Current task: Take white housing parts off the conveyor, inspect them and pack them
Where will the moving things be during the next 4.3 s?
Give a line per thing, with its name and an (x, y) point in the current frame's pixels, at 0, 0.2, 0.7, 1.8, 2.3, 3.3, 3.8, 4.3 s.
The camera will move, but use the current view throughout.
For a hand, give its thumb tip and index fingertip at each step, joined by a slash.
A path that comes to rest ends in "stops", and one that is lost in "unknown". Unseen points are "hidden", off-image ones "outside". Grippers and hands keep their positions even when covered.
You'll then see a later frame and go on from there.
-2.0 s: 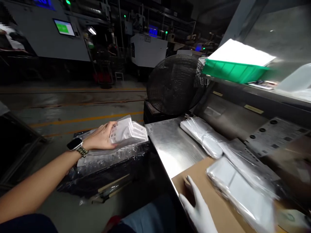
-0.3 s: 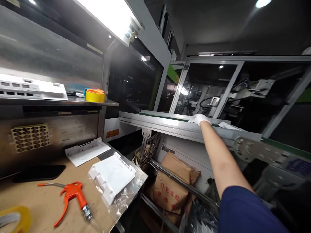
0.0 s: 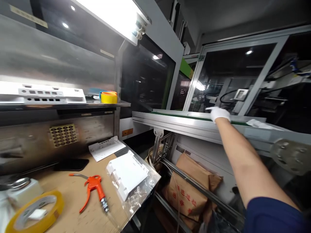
white plastic housing: (207, 115) (208, 106) outside hidden hidden outside outside hidden
right hand: (207, 106)/(208, 108) (216, 99)/(210, 107) (98, 213)/(98, 197) outside outside outside outside outside

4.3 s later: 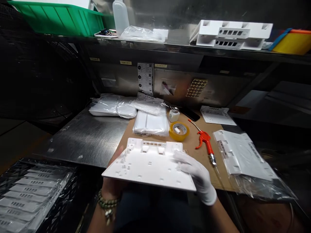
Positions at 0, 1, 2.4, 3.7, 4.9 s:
white plastic housing: (151, 165) (129, 141) (133, 145) (150, 160) (152, 153)
left hand: (123, 147)/(137, 143) (108, 138)/(119, 127) (103, 142)/(115, 131) (128, 159)/(141, 149) (122, 143)/(140, 134)
right hand: (184, 168)/(181, 164) (176, 109)/(176, 110) (186, 148)/(185, 144) (182, 130)/(180, 129) (178, 126)/(180, 129)

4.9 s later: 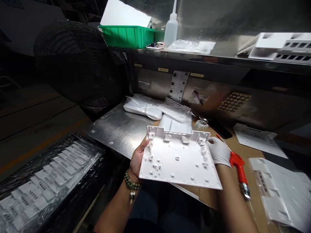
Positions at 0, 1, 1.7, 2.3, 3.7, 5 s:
white plastic housing: (179, 159) (169, 156) (136, 167) (102, 194) (135, 180) (185, 172)
orange air blow gun: (237, 161) (235, 160) (226, 181) (157, 217) (241, 168) (239, 168)
left hand: (152, 140)/(168, 137) (147, 139)/(164, 135) (111, 161)/(125, 153) (93, 205)/(96, 199) (126, 166)/(127, 158) (189, 143)/(184, 133)
right hand: (205, 139)/(206, 142) (233, 163)/(234, 163) (228, 185)/(209, 178) (149, 232)/(161, 230) (240, 167)/(242, 162) (223, 177)/(210, 170)

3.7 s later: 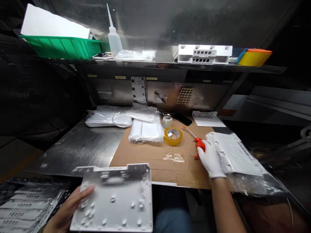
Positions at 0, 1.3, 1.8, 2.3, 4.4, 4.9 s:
white plastic housing: (114, 198) (160, 167) (155, 167) hidden (238, 152) (238, 152)
clear plastic bag: hidden (154, 128) (154, 130) (169, 151) (249, 162) (249, 162)
left hand: (97, 188)/(98, 179) (157, 139)/(152, 132) (149, 132)/(149, 135) (164, 139)/(172, 128) unknown
right hand: (197, 144)/(199, 140) (187, 157)/(178, 156) (177, 152)/(171, 151) unknown

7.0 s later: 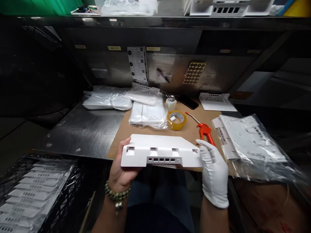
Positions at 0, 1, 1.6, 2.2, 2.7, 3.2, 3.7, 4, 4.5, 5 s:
white plastic housing: (161, 152) (158, 145) (165, 148) (166, 147) (134, 143) (129, 142) (130, 130) (134, 129) (138, 132) (135, 140)
left hand: (132, 139)/(140, 134) (119, 159)/(127, 136) (141, 146)/(138, 145) (113, 138)/(134, 139) (107, 144)/(117, 127) (105, 144)/(113, 132) (103, 133)/(115, 118) (118, 131)/(127, 117) (118, 135)/(124, 118) (106, 144)/(112, 122)
right hand: (201, 146)/(198, 141) (201, 156)/(195, 149) (196, 154)/(196, 146) (198, 161)/(200, 156) (174, 119)/(173, 121) (176, 96)/(176, 96) (169, 94)/(171, 96) (127, 159)/(123, 159) (148, 151)/(144, 151) (179, 138)/(175, 136)

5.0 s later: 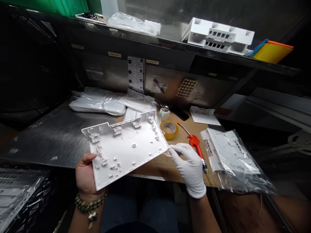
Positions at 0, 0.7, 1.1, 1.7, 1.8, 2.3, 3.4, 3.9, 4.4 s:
white plastic housing: (126, 149) (132, 164) (138, 160) (144, 160) (146, 160) (140, 154) (126, 163) (98, 181) outside
orange air blow gun: (194, 142) (194, 142) (194, 142) (194, 142) (194, 142) (194, 142) (210, 153) (207, 154) hidden
left hand: (94, 153)/(105, 128) (97, 168)/(108, 137) (109, 166)/(124, 139) (140, 159)/(143, 136) (138, 158)/(144, 137) (106, 145)/(130, 133) (86, 155)/(111, 143) (39, 185)/(77, 162) outside
right hand: (172, 149)/(169, 147) (171, 128)/(169, 127) (176, 127)/(175, 127) (141, 131)/(137, 128) (147, 126)/(144, 124) (170, 129)/(170, 133) (204, 155)/(202, 154) (205, 154)/(197, 150) unknown

